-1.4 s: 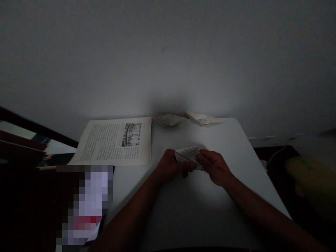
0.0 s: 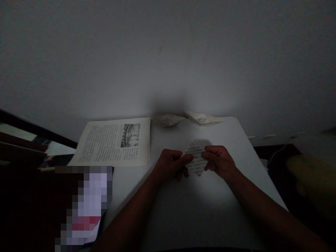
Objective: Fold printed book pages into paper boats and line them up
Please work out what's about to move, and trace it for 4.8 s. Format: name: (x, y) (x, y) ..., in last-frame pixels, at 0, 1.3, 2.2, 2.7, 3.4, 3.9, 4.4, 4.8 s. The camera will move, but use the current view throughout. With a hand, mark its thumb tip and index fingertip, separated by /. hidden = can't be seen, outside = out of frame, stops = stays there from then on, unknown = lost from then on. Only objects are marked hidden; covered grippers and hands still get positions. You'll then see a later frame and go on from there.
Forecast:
folded printed paper boat: (195, 158) (187, 161) (187, 166) (196, 170) (206, 157) (191, 160) (194, 165) (194, 167)
left hand: (192, 155)/(190, 167) (193, 159)/(191, 161) (190, 158)/(189, 160) (193, 161)/(191, 164) (182, 150)/(180, 158) (188, 154)/(186, 157) (191, 157)/(188, 162) (191, 159)/(190, 163)
right hand: (201, 154)/(206, 164) (194, 162)/(204, 170) (195, 161)/(195, 164) (195, 160)/(195, 162) (212, 143)/(212, 148) (195, 156)/(192, 155) (194, 158)/(194, 161) (194, 158)/(196, 162)

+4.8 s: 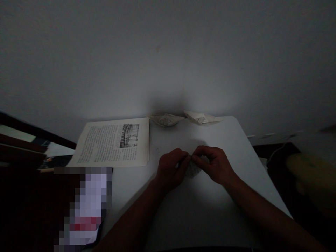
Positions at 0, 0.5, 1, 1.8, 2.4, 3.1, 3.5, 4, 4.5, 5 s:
folded printed paper boat: (193, 167) (188, 161) (196, 172) (193, 166) (194, 165) (188, 158) (190, 164) (192, 161) (188, 159) (185, 161)
left hand: (189, 159)/(188, 163) (181, 154)/(182, 157) (194, 162)/(191, 171) (189, 157)/(190, 159) (190, 159)/(190, 162) (181, 151)/(183, 151) (187, 154)/(187, 157) (190, 158)/(188, 163) (184, 154)/(184, 156) (179, 150)/(181, 157)
right hand: (192, 158)/(195, 162) (195, 155)/(194, 156) (194, 157)/(192, 159) (192, 153)/(189, 154) (195, 155)/(191, 153) (195, 152)/(190, 152) (192, 154)/(191, 158) (194, 153)/(190, 155) (197, 149)/(191, 155) (193, 153)/(193, 161)

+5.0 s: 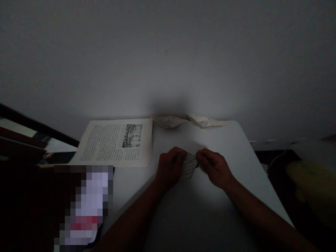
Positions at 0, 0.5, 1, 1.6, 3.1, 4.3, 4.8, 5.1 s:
folded printed paper boat: (189, 164) (187, 169) (185, 162) (185, 162) (187, 170) (194, 162) (194, 163) (195, 166)
left hand: (184, 152)/(185, 160) (190, 152)/(180, 164) (183, 147)/(180, 158) (188, 148)/(186, 143) (192, 164)/(192, 167) (194, 161)/(191, 162) (193, 158)/(193, 161) (193, 158)/(194, 157)
right hand: (198, 156)/(197, 164) (198, 170)/(195, 170) (195, 159)/(194, 168) (197, 161)/(193, 156) (194, 166)/(195, 170) (203, 158)/(207, 163) (199, 158)/(200, 159) (198, 158)/(199, 156)

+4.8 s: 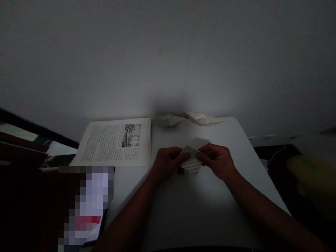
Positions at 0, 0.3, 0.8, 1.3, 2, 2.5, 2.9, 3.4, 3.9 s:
folded printed paper boat: (192, 160) (193, 163) (193, 165) (194, 166) (193, 165) (189, 156) (189, 154) (196, 151) (191, 148)
left hand: (190, 155)/(190, 158) (190, 155)/(192, 154) (191, 158)/(195, 152) (191, 157)/(194, 151) (190, 153)/(192, 152) (184, 145)/(181, 140) (180, 144)/(184, 144) (191, 161)/(189, 148) (190, 156)/(184, 151)
right hand: (196, 155)/(197, 156) (195, 155)/(196, 153) (196, 154)/(194, 153) (194, 154)/(194, 156) (193, 153)/(195, 157) (196, 150)/(195, 146) (199, 149)/(199, 144) (202, 147)/(200, 145) (198, 150)/(200, 153)

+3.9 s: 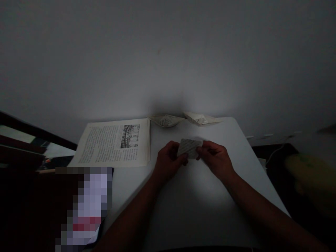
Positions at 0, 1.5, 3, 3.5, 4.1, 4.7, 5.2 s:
folded printed paper boat: (190, 148) (188, 153) (203, 158) (200, 159) (193, 155) (193, 151) (191, 150)
left hand: (189, 156)/(183, 151) (173, 142)/(174, 144) (199, 167)/(194, 159) (199, 167)/(194, 166) (189, 155)/(186, 160) (189, 155)/(187, 158) (187, 153)/(185, 157)
right hand: (197, 150)/(199, 153) (203, 143)/(202, 148) (215, 137)/(212, 140) (205, 142)/(205, 142) (203, 144)/(200, 139) (191, 156)/(189, 153) (192, 154)/(192, 155)

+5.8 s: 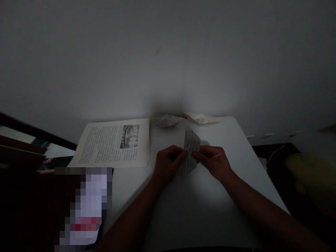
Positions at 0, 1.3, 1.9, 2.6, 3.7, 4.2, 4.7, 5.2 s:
folded printed paper boat: (191, 149) (186, 148) (183, 147) (187, 146) (180, 146) stops
left hand: (187, 153)/(185, 156) (184, 150)/(179, 159) (181, 148)/(174, 159) (185, 150)/(182, 161) (183, 150)/(179, 161) (184, 151)/(182, 166) (181, 149)/(179, 166) (180, 148)/(179, 165)
right hand: (193, 155)/(198, 163) (191, 156)/(196, 165) (190, 158)/(194, 167) (189, 157)/(185, 156) (191, 156)/(194, 164) (194, 155)/(197, 166) (195, 154)/(199, 168) (195, 153)/(192, 160)

